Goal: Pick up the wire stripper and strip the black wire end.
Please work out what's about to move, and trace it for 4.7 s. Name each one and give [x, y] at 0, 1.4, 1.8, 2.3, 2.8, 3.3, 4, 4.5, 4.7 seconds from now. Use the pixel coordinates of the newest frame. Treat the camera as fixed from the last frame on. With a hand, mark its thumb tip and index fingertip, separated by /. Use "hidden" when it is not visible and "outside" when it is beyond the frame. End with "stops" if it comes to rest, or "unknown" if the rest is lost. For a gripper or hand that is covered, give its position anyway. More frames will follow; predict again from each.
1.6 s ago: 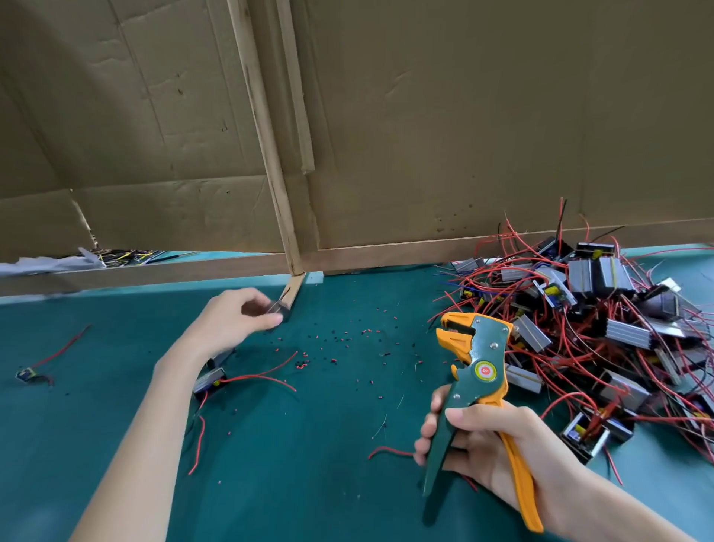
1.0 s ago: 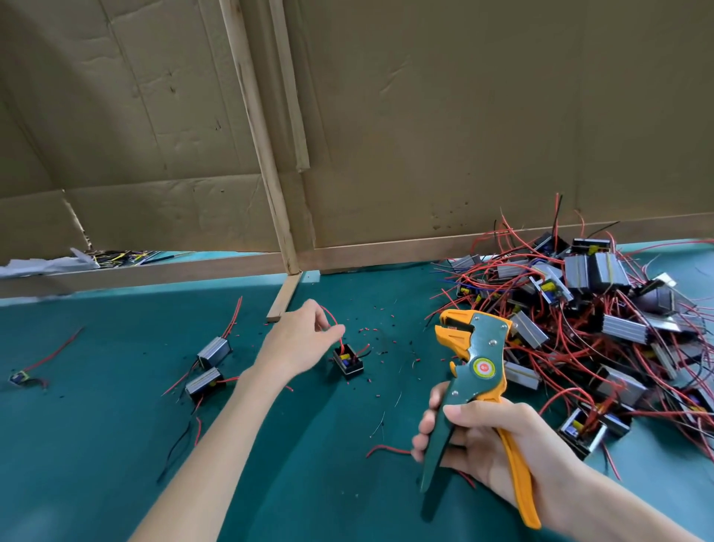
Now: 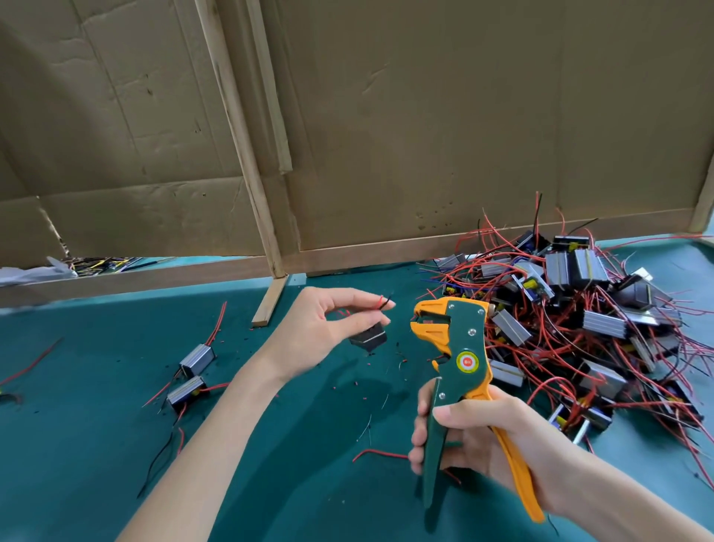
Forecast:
green and orange wire stripper: [465, 365] [477, 367] [471, 374] [480, 375] [475, 366] stops
small metal module with red and black wires: [369, 335] [369, 343] [360, 329] [361, 329] [443, 301] [526, 272] stops
small metal module with red and black wires: [186, 392] [186, 392] [186, 392] [186, 392] [186, 392] [230, 385] [281, 376] [295, 375] [302, 375]
left hand: [379, 316]/[391, 308] [398, 328]/[392, 325] [404, 328]/[403, 325] [404, 339]/[405, 337] [479, 238]/[484, 227] [190, 380]/[244, 372] [285, 349]/[283, 332] [327, 357]/[328, 357] [335, 322]/[336, 326]
right hand: [429, 430]/[414, 416] [433, 423]/[431, 422] [433, 436]/[422, 430] [429, 424]/[458, 447] [436, 424]/[417, 404] [432, 410]/[417, 403] stops

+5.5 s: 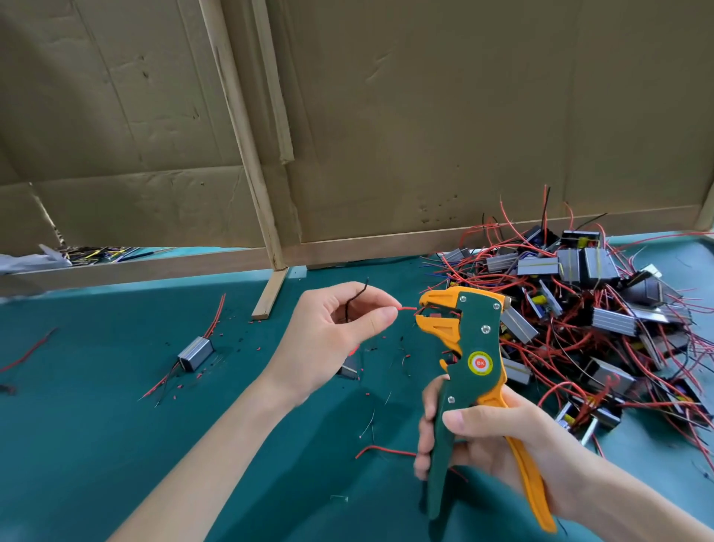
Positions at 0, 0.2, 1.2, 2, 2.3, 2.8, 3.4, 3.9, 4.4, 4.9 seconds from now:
small metal module with red and black wires: [348, 367] [348, 368] hidden [353, 381] [343, 382] [438, 338] [543, 290] stops
small metal module with red and black wires: [195, 353] [195, 353] [195, 353] [195, 353] [195, 353] [195, 353] [235, 320] [261, 298] [373, 355] [381, 346]
left hand: [396, 314]/[400, 312] [400, 318]/[403, 316] [387, 323]/[408, 322] [401, 326]/[406, 328] [402, 330]/[403, 336] [483, 168]/[485, 167] [221, 293]/[226, 288] [270, 307]/[275, 285] [346, 322]/[360, 317] [393, 317]/[394, 318]
right hand: [436, 429]/[421, 419] [438, 434]/[423, 428] [434, 423]/[425, 418] [441, 427]/[428, 427] [429, 430]/[451, 448] [442, 414]/[422, 399] [451, 416]/[425, 398] [451, 416]/[429, 397] [448, 406]/[426, 391] [447, 408]/[426, 394]

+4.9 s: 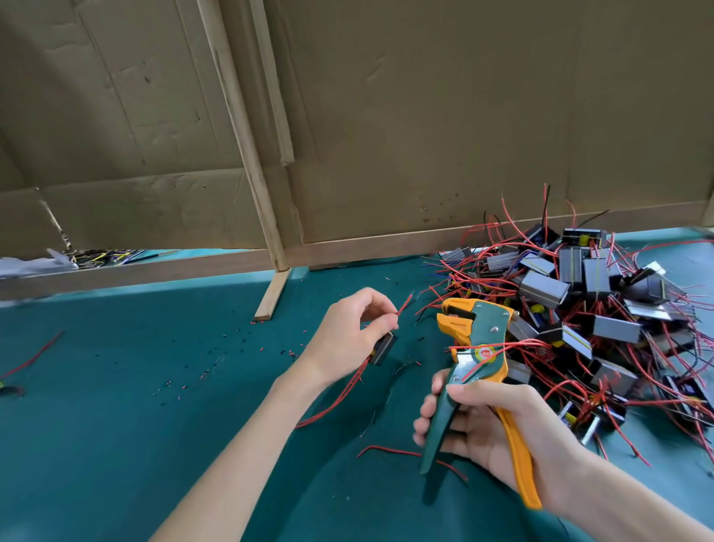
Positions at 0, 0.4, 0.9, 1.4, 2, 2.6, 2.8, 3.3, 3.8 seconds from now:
green and orange wire stripper: [483, 358] [485, 354] [489, 351] [482, 362] [490, 355] [478, 366] [483, 369] [468, 357] [469, 374]
small metal module with red and black wires: [382, 346] [402, 340] [380, 345] [363, 351] [372, 353] [374, 312] [375, 298] [377, 262] [612, 185]
left hand: [394, 317]/[395, 318] [415, 304]/[402, 304] [408, 299]/[414, 292] [412, 312]/[416, 319] [410, 321]/[414, 327] [416, 329]/[420, 322] [417, 334]/[422, 325] [407, 219]/[408, 214] [592, 176]/[563, 177]
right hand: [447, 409]/[426, 395] [446, 409]/[427, 397] [447, 407]/[429, 394] [446, 424]/[434, 419] [442, 409]/[438, 405] [440, 421]/[435, 421] [430, 429]/[448, 434] [441, 414]/[423, 395] [438, 383]/[456, 375]

